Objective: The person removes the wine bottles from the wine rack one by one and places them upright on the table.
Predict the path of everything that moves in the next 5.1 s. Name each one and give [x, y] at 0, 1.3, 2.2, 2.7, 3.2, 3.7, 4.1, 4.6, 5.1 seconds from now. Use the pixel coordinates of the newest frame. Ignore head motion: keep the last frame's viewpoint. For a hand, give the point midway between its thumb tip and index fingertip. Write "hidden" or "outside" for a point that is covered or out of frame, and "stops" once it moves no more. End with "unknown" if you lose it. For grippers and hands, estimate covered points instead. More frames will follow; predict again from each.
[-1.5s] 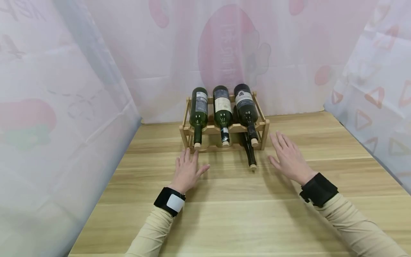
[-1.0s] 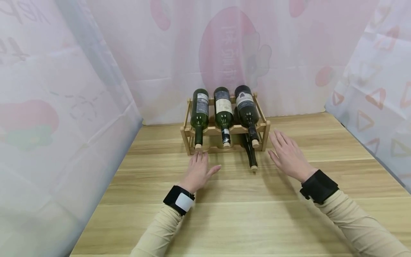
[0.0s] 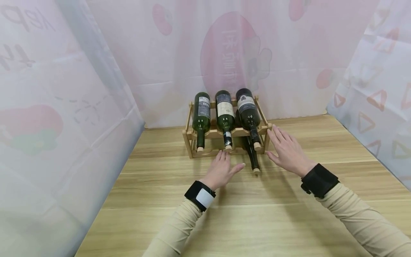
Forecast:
left hand: [230, 158] [251, 141] [252, 137] [253, 135] stops
right hand: [262, 141] [263, 143] [261, 144] [262, 144] [263, 142] [263, 141] [263, 136] [262, 125] [257, 113]

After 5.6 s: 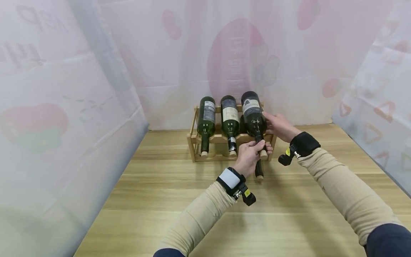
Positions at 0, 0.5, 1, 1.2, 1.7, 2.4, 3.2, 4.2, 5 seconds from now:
dark green wine bottle with grey and white crest label: [254, 117] [257, 118] [260, 119] [261, 119] [264, 119] [270, 120] [275, 120] [280, 121] [284, 122]
left hand: [260, 140] [266, 148] [270, 150] [272, 151] [276, 151] [282, 152] [287, 152] [293, 154] [298, 155]
right hand: [254, 117] [256, 119] [259, 120] [259, 120] [262, 120] [269, 121] [273, 120] [279, 121] [283, 122]

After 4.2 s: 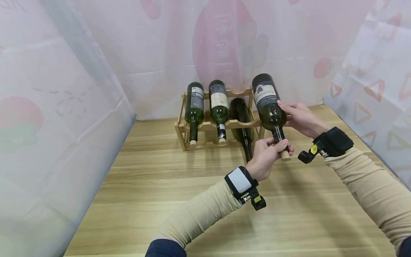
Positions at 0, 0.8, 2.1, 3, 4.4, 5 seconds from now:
dark green wine bottle with grey and white crest label: [269, 107] [273, 108] [279, 109] [284, 110] [291, 111] [293, 112]
left hand: [283, 140] [287, 141] [294, 143] [300, 144] [307, 146] [310, 147]
right hand: [268, 106] [272, 108] [278, 109] [284, 110] [290, 111] [293, 111]

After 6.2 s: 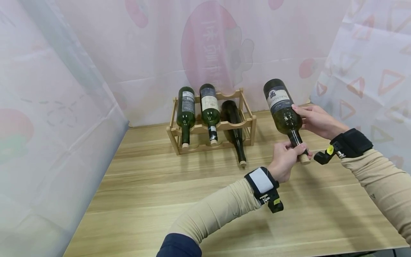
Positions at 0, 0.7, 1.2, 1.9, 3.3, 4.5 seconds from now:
dark green wine bottle with grey and white crest label: [283, 111] [286, 112] [289, 112] [290, 114] [287, 112] [297, 107]
left hand: [301, 143] [303, 144] [306, 144] [308, 144] [301, 133] [272, 124]
right hand: [284, 110] [287, 112] [289, 112] [291, 113] [286, 123] [291, 105]

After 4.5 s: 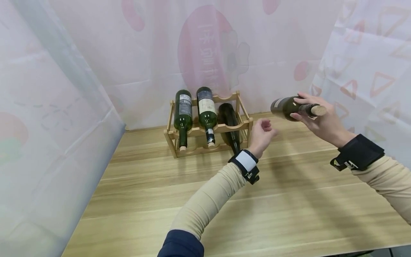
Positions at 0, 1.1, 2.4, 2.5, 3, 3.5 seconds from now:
dark green wine bottle with grey and white crest label: [293, 109] [297, 110] [303, 114] [302, 114] [306, 116] [310, 117]
left hand: [268, 126] [272, 125] [285, 133] [286, 133] [290, 134] [292, 134]
right hand: [287, 107] [295, 100] [303, 92] [303, 92] [308, 92] [312, 93]

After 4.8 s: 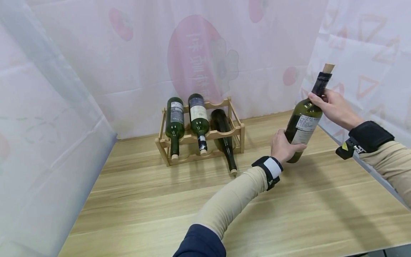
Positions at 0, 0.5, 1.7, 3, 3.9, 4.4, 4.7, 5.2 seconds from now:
dark green wine bottle with grey and white crest label: [306, 121] [305, 122] [300, 128] [298, 130] stops
left hand: [291, 139] [291, 139] [289, 143] [288, 145] [288, 145] [288, 145] [288, 146] [280, 146]
right hand: [306, 98] [305, 98] [296, 106] [294, 110] [295, 112] [306, 123] [296, 130] [280, 136]

